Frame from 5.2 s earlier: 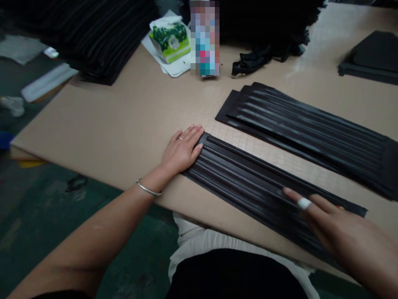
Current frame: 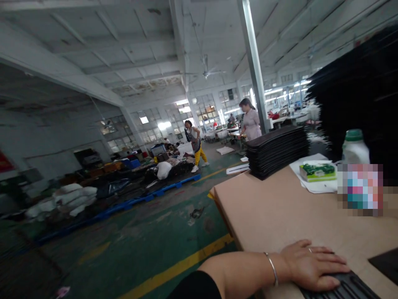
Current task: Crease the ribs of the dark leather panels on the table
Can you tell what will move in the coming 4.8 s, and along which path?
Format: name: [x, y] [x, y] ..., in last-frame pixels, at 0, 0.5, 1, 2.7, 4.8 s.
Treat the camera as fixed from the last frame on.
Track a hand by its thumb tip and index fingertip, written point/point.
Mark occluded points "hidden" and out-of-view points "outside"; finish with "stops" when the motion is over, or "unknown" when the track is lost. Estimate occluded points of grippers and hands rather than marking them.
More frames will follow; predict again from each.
dark ribbed leather panel: [354, 291] [351, 289] outside outside outside
left hand: [343, 290]/[354, 269] [342, 288]/[355, 268] [337, 280]/[348, 268] [336, 277]/[347, 264] outside

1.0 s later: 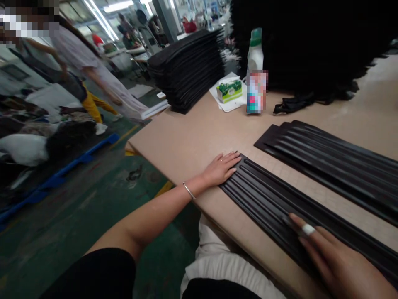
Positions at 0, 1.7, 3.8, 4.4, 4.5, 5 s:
dark ribbed leather panel: [292, 218] [283, 214] [279, 221] [262, 219] [258, 215] [262, 215]
wooden-handled creasing tool: [291, 224] outside outside outside outside outside
left hand: [236, 169]/[242, 159] [237, 167]/[242, 156] [247, 203]/[267, 186] [312, 244]/[327, 220] [313, 246]/[324, 221] [311, 241]/[320, 220]
right hand: [300, 234]/[284, 214] outside outside outside outside outside

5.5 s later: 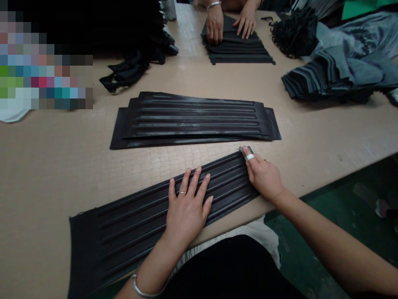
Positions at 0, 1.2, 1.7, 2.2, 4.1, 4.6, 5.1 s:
dark ribbed leather panel: [174, 211] [193, 199] [136, 154] [191, 212] [164, 202] outside outside
wooden-handled creasing tool: [245, 156] [287, 188] [284, 186] [289, 186] hidden hidden [295, 159]
left hand: [210, 198]/[210, 178] [209, 178]/[205, 176] [60, 165]/[60, 155] unknown
right hand: [249, 171]/[245, 155] [285, 178]/[288, 164] [280, 178]/[285, 166] [282, 173]/[283, 160] unknown

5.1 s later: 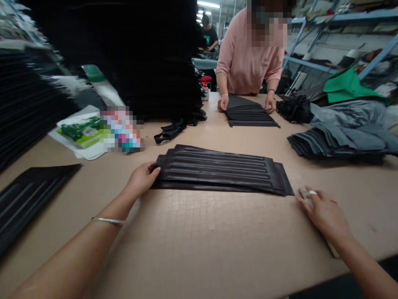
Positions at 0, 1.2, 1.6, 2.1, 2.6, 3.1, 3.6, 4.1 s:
dark ribbed leather panel: [218, 169] [226, 261] [217, 253] [224, 270] [226, 271] [225, 266] [220, 265] [217, 269]
left hand: [158, 169]/[156, 164] [120, 268]/[114, 267] [203, 248]/[203, 225] [202, 262]/[202, 237] [202, 250]/[202, 233] [187, 258]/[188, 237] [147, 272]/[156, 246] [152, 267]/[160, 245]
right hand: [298, 196]/[302, 189] [288, 239]/[289, 226] [221, 233]/[215, 216] [217, 252]/[210, 233] [208, 244]/[205, 233] [205, 242]/[204, 232] [188, 253]/[181, 240] [173, 253]/[170, 243]

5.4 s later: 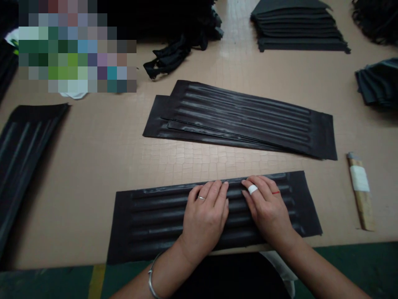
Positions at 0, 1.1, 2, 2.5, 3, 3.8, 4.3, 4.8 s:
dark ribbed leather panel: [219, 214] [207, 219] [210, 219] [209, 224] [201, 224] [216, 220] [211, 216] [219, 214]
left hand: [228, 199]/[230, 184] [152, 209]/[152, 194] [147, 209]/[147, 194] [133, 214]/[135, 198] [125, 215]/[127, 199] [131, 212]/[136, 193] [212, 189]/[209, 183] [230, 186]/[214, 190]
right hand: [246, 193]/[241, 182] [216, 197]/[211, 187] [266, 187]/[264, 181] [210, 200]/[210, 191] [131, 206]/[133, 203] [290, 194]/[285, 179] [286, 194]/[285, 179] [345, 197]/[358, 175]

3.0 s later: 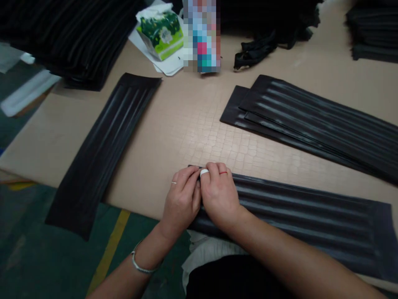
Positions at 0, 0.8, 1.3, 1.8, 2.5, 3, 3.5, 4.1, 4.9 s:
dark ribbed leather panel: [280, 216] [285, 218] [273, 212] [319, 213] [311, 216] [308, 213] [297, 206] [297, 204] [311, 212]
left hand: [201, 185]/[206, 171] [203, 184]/[211, 168] [282, 186]/[276, 179] [336, 189]/[316, 188] [313, 262]/[317, 271] [276, 185]/[282, 174] [280, 185]/[284, 174] [274, 181]/[282, 172] [226, 166]/[234, 158]
right hand: [205, 178]/[203, 176] [370, 218]/[367, 201] [363, 217]/[367, 200] outside [340, 199]/[337, 184] [287, 190]/[287, 175] [290, 188]/[287, 175] [336, 201]/[337, 189] [274, 184]/[267, 170]

